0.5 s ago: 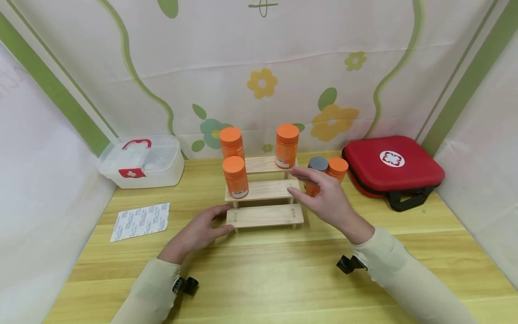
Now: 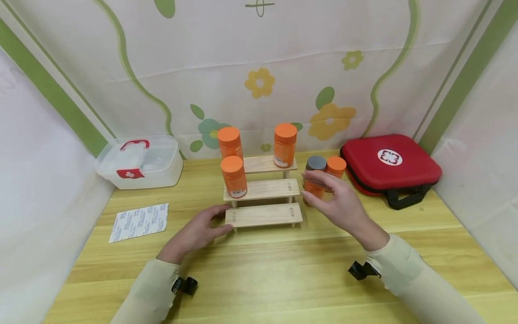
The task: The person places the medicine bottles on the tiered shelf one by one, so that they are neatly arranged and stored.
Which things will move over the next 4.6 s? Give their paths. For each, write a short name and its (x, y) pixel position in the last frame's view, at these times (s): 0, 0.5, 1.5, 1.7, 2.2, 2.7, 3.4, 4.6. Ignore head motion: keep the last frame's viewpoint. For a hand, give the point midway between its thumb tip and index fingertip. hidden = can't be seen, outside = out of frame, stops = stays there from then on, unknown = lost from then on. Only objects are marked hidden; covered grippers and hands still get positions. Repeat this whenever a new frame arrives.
orange medicine bottle: (313, 189) (313, 189) (315, 187) (315, 188) (315, 188) (315, 187) (320, 183) (310, 172)
right hand: (305, 185) (327, 184) (320, 183) (320, 184) (320, 184) (320, 184) (325, 180) (316, 173)

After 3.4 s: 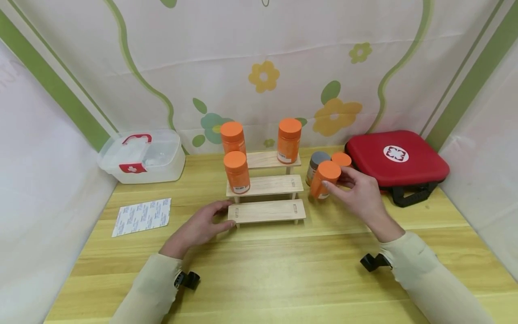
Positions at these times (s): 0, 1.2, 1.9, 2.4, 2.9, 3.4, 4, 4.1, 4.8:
orange medicine bottle: (325, 180) (315, 170) (301, 169) (294, 170) stops
right hand: (329, 177) (320, 170) (306, 167) (298, 168) (294, 166) (294, 168) (315, 168) (317, 168) (344, 168)

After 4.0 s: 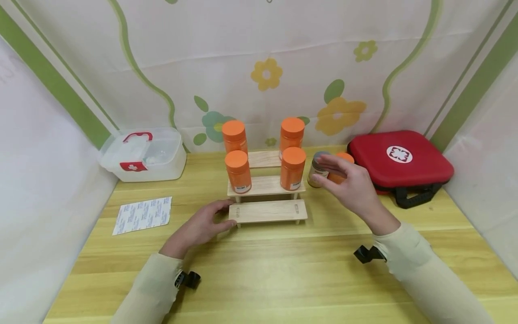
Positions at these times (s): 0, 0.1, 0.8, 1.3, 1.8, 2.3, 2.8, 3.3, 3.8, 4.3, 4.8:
orange medicine bottle: (342, 167) (342, 167) (342, 167) (342, 167) (342, 171) (341, 171) (342, 171) (343, 172) (349, 176) (349, 178) (341, 183)
right hand: (317, 169) (320, 169) (347, 169) (356, 165) (350, 163) (345, 165) (345, 166) (348, 166) (354, 169) (355, 172) (348, 178)

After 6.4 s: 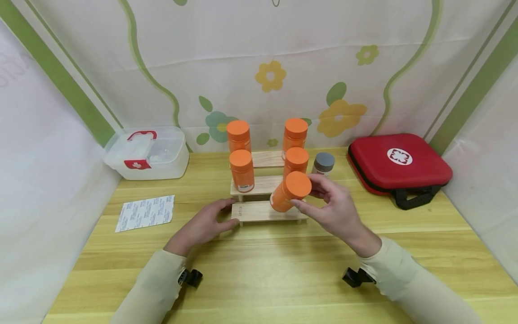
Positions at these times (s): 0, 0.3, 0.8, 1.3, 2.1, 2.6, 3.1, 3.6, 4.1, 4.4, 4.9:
orange medicine bottle: (291, 192) (279, 194) (263, 195) (253, 197) (244, 199) stops
right hand: (297, 193) (285, 195) (268, 197) (255, 197) (244, 198) (244, 198) (251, 198) (271, 201) (303, 200) (320, 194) (336, 179)

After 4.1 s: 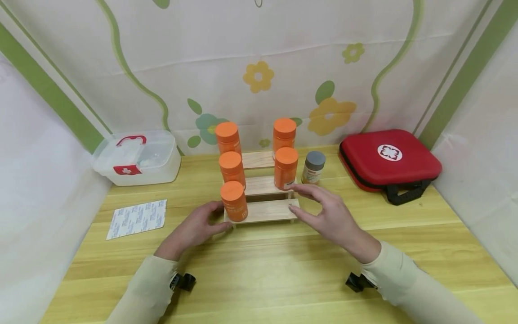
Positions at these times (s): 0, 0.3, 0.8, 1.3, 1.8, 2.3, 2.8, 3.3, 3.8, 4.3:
gray-capped medicine bottle: (313, 167) (313, 167) (313, 167) (313, 167) (313, 169) (313, 169) (313, 169) (318, 171) (323, 170) (327, 172)
right hand: (293, 200) (310, 193) (326, 178) (326, 167) (319, 163) (316, 163) (317, 164) (321, 165) (328, 166) (334, 169)

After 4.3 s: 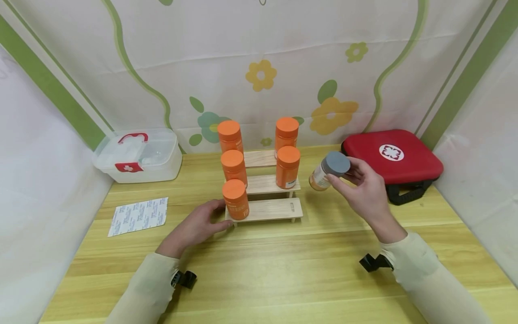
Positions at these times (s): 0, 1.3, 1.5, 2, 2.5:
gray-capped medicine bottle: (329, 171) (305, 190) (300, 193) (292, 196) (289, 194)
right hand: (336, 168) (313, 191) (307, 193) (297, 195) (293, 193)

